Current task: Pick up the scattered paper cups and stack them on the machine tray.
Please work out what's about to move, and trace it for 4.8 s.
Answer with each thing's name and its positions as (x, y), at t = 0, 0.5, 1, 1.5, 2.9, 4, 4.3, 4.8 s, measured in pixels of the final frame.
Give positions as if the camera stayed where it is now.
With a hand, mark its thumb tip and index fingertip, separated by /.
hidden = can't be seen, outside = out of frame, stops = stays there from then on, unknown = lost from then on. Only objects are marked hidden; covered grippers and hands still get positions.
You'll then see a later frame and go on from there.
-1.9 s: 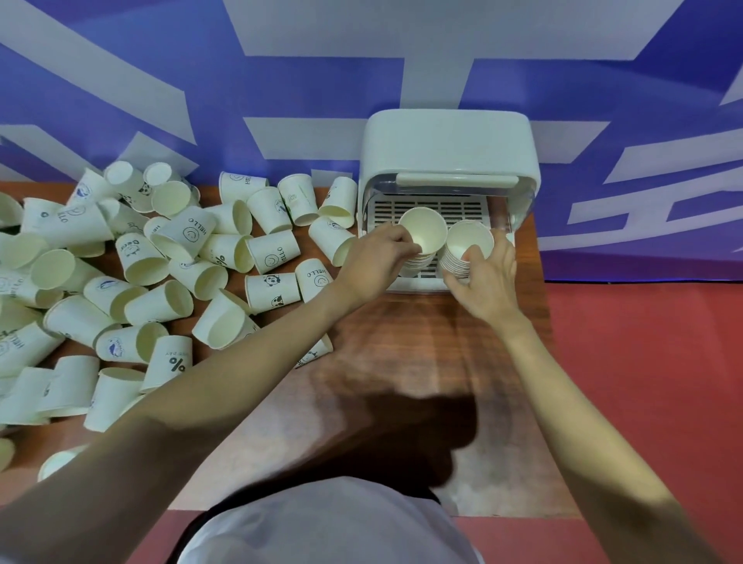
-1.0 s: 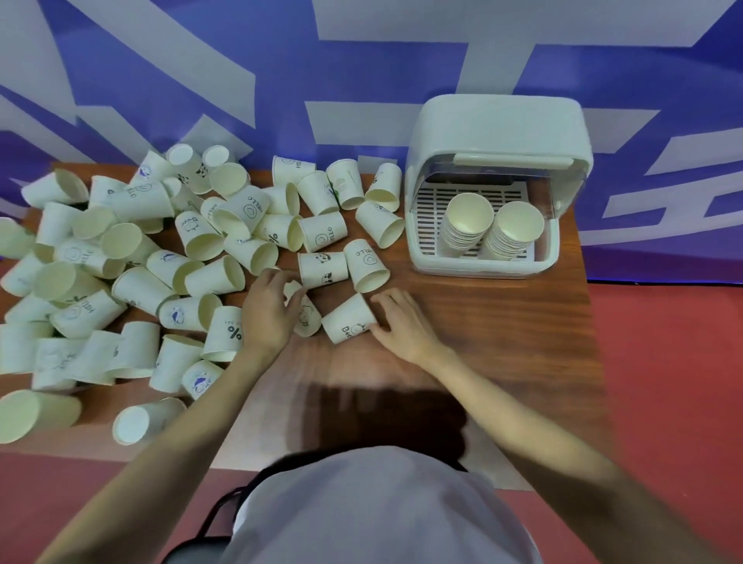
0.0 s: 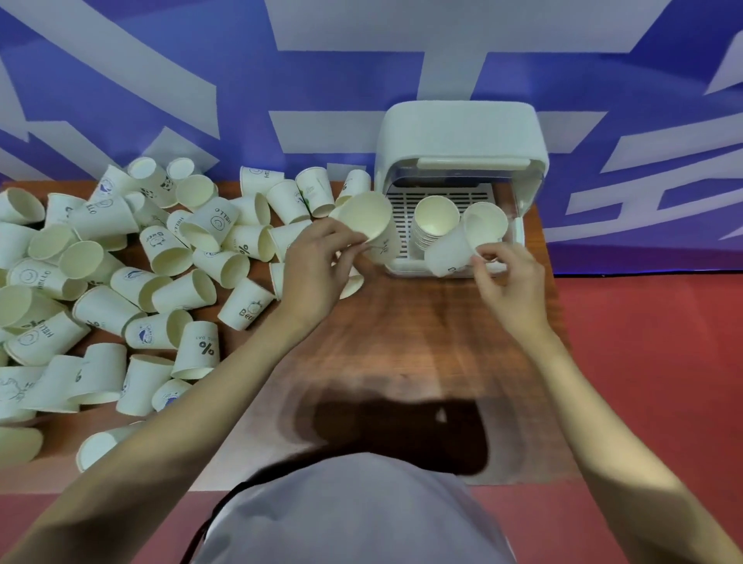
paper cup with dark print: (369, 224) (451, 186) (442, 210) (434, 206) (434, 206) hidden hidden hidden
paper cup with black lettering: (467, 238) (507, 202) (489, 214) (486, 207) (486, 207) hidden hidden hidden
paper cup with panda print: (279, 279) (279, 279) (279, 279) (309, 273) (366, 205) (440, 212) stops
paper cup with HELLO smiley: (351, 281) (351, 281) (351, 281) (351, 281) (448, 229) (484, 220) stops
left hand: (362, 245)/(362, 240) (437, 210)/(435, 214) (412, 242)/(425, 233) (307, 274)/(307, 261) (353, 213)/(356, 210) (427, 231)/(434, 229) (381, 250)/(381, 240) (255, 278)/(262, 266)
right hand: (478, 259)/(476, 257) (512, 224)/(511, 223) (489, 244)/(481, 237) (407, 273)/(399, 260) (479, 228)/(482, 226) (511, 218)/(518, 215) (469, 233)/(477, 223) (357, 253)/(365, 254)

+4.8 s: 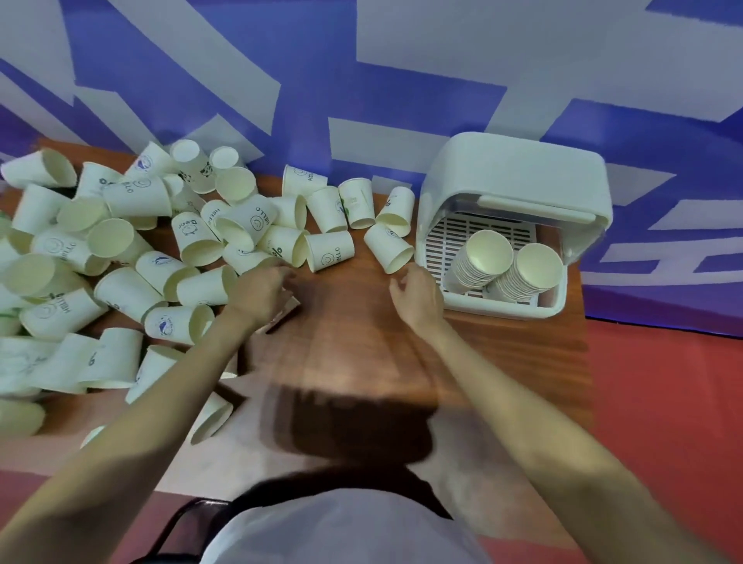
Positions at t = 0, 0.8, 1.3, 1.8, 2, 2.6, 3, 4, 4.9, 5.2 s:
paper cup with deer print: (279, 308) (288, 309) (418, 267) (523, 228) (516, 231) (491, 253) stops
paper cup with blue logo: (388, 248) (381, 241) (509, 255) (576, 251) (558, 258) (538, 263) (538, 266) (538, 266) (538, 266) hidden
paper cup with percent sign: (228, 352) (228, 352) (228, 352) (228, 352) (228, 352) (228, 352) (228, 352) (209, 355) (308, 340) (434, 249)
paper cup with blue logo: (209, 416) (209, 416) (209, 416) (209, 416) (209, 416) (209, 416) (209, 416) (176, 429) (399, 355) (548, 279)
left hand: (288, 288)/(296, 275) (285, 296)/(290, 295) (402, 275)/(405, 270) (506, 244)/(506, 244) (507, 248)/(503, 246) (477, 272)/(484, 272) (405, 318)/(408, 300) (172, 373)/(178, 362) (285, 326)/(277, 344) (404, 234)/(403, 243)
right hand: (396, 278)/(403, 280) (386, 257)/(387, 264) (533, 287)/(532, 285) (584, 276)/(579, 267) (562, 284)/(558, 275) (541, 289)/(533, 281) (464, 319)/(462, 303) (215, 405)/(224, 404) (433, 347)/(437, 355) (592, 283)/(580, 287)

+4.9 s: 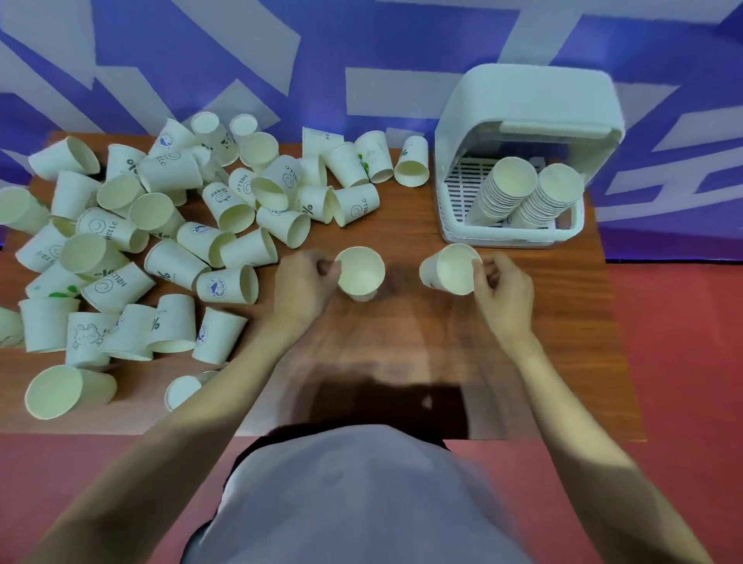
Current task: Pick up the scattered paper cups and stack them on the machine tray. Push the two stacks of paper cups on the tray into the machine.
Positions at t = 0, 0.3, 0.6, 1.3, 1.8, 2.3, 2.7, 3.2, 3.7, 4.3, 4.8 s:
paper cup with percent sign: (360, 273) (468, 169) (536, 141) (510, 177) (505, 182) (493, 183) (508, 159) hidden hidden hidden hidden
paper cup with blue logo: (450, 269) (578, 179) (594, 163) (562, 181) (556, 185) (552, 186) (574, 163) hidden hidden hidden hidden
stack of paper cups: (502, 194) (502, 194) (502, 194) (502, 194) (502, 194) (501, 191) (514, 169) (515, 161) stops
stack of paper cups: (544, 200) (544, 200) (544, 200) (544, 200) (544, 200) (548, 196) (568, 174) (559, 162) (558, 160) (552, 164) (552, 164)
left hand: (339, 261)/(334, 278) (446, 152)/(445, 163) (519, 119)/(513, 134) (509, 164)/(493, 161) (501, 169)/(487, 179) (510, 217)/(486, 186) (524, 192)/(499, 168) (522, 176)/(505, 164) (525, 171)/(506, 160) (513, 187)/(487, 167) (387, 251)/(379, 227)
right hand: (478, 262)/(480, 272) (620, 177)/(608, 186) (633, 162)/(624, 166) (592, 182)/(584, 180) (585, 180)/(574, 184) (527, 217)/(567, 188) (545, 187)/(583, 169) (540, 167)/(565, 165) (539, 163)/(570, 159) (541, 181)/(572, 169) (444, 244)/(461, 217)

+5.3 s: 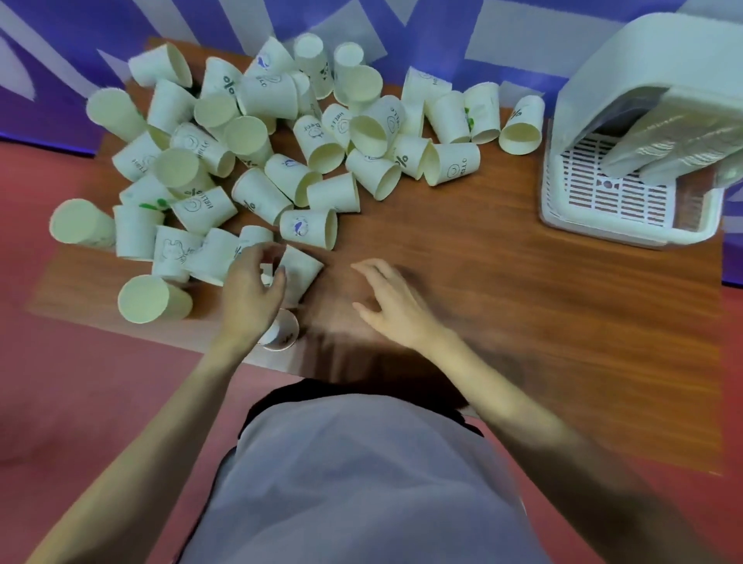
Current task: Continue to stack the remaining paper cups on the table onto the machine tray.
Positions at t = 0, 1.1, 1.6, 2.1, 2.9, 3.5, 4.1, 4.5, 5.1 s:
white paper cup: (297, 274) (297, 275) (324, 275) (395, 256) (627, 167) (613, 183) (607, 181) stops
paper cup with percent sign: (279, 330) (387, 274) (400, 302) (480, 276) (676, 191) (652, 198) stops
paper cup with HELLO smiley: (452, 163) (452, 163) (452, 163) (452, 163) (452, 163) (452, 163) (452, 163) (441, 163) (442, 203)
left hand: (281, 267)/(279, 250) (278, 267)/(298, 240) (308, 271)/(314, 268) (390, 264)/(393, 260) (632, 184)/(620, 184) (611, 195)/(607, 185) (398, 153)/(393, 145) (354, 134)/(343, 111) (359, 101)/(358, 107)
right hand: (356, 302)/(355, 264) (379, 302)/(409, 274) (400, 312)/(412, 261) (496, 281)/(498, 280) (678, 206)/(675, 203) (653, 210)/(659, 198) (470, 202)/(470, 160) (455, 183)/(447, 137) (446, 212)/(438, 181)

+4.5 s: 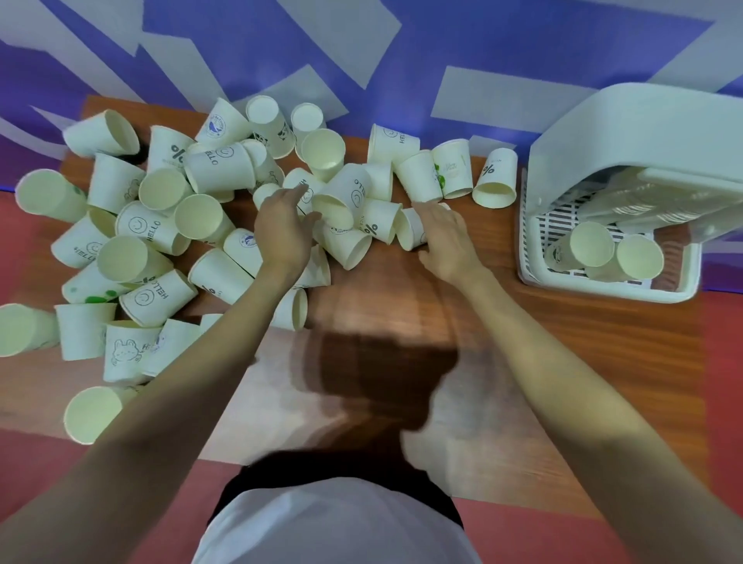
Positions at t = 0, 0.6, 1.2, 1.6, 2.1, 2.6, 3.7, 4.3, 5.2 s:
paper cup with HELLO smiley: (342, 195) (341, 208) (501, 257) (634, 238) (598, 246) (595, 244) (595, 244) (595, 244) hidden
paper cup with HELLO smiley: (413, 227) (416, 271) (598, 272) (708, 249) (645, 260) (642, 261) (642, 261) (642, 261) hidden
paper cup with percent sign: (378, 220) (378, 220) (378, 220) (378, 220) (378, 220) (378, 220) (386, 207) (456, 230) (617, 236)
paper cup with blue logo: (418, 178) (418, 178) (418, 178) (418, 178) (418, 178) (418, 178) (428, 218) (527, 248) (665, 254)
left hand: (316, 213)/(303, 188) (316, 193)/(316, 195) (488, 240)/(486, 235) (627, 221)/(626, 218) (595, 237)/(584, 234) (435, 231)/(434, 222) (353, 213)/(359, 217) (451, 250)/(456, 245) (605, 256)/(602, 253)
right hand: (428, 251)/(417, 204) (421, 285)/(411, 251) (614, 305)/(612, 298) (707, 280)/(700, 273) (651, 288)/(649, 271) (504, 279)/(504, 261) (426, 194)/(423, 185) (544, 272)/(539, 265) (668, 277)/(660, 269)

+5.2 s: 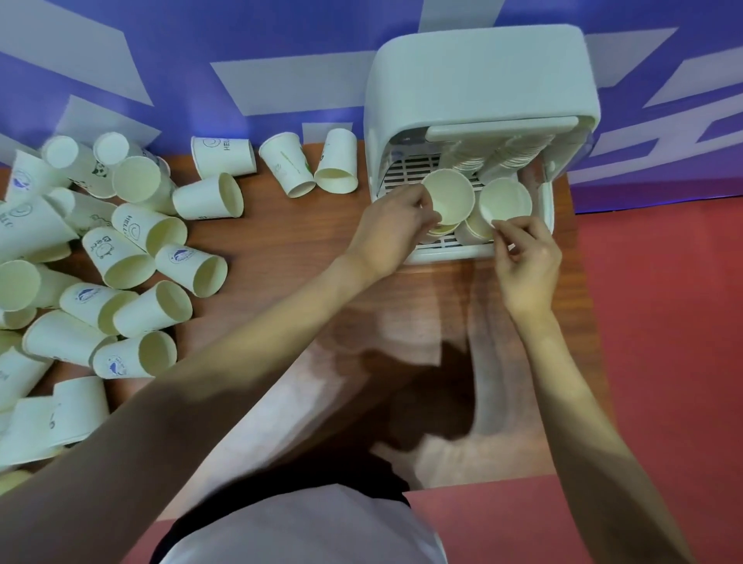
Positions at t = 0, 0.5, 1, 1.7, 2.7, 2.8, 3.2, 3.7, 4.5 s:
paper cup with blue logo: (502, 205) (488, 213) (487, 217) (487, 217) (487, 217) (487, 217) hidden hidden hidden
white paper cup: (152, 308) (152, 308) (152, 308) (158, 304) (437, 179) (453, 178) (446, 198) (442, 214) (436, 210)
paper cup with blue logo: (190, 269) (190, 269) (190, 269) (191, 268) (520, 190) (534, 185) (499, 208) (490, 213) (482, 213)
left hand: (430, 225)/(431, 222) (416, 231)/(419, 213) (193, 294)/(199, 281) (160, 323)/(167, 327) (411, 217)/(419, 209) (427, 214)/(433, 209) (417, 226)/(428, 220) (413, 240)/(426, 238) (220, 215)/(226, 206)
right hand: (501, 230)/(496, 223) (480, 232)/(481, 220) (285, 277)/(282, 260) (213, 260)/(211, 258) (555, 200)/(557, 198) (565, 194)/(569, 190) (529, 214)/(531, 213) (518, 213)/(523, 212) (332, 197)/(318, 176)

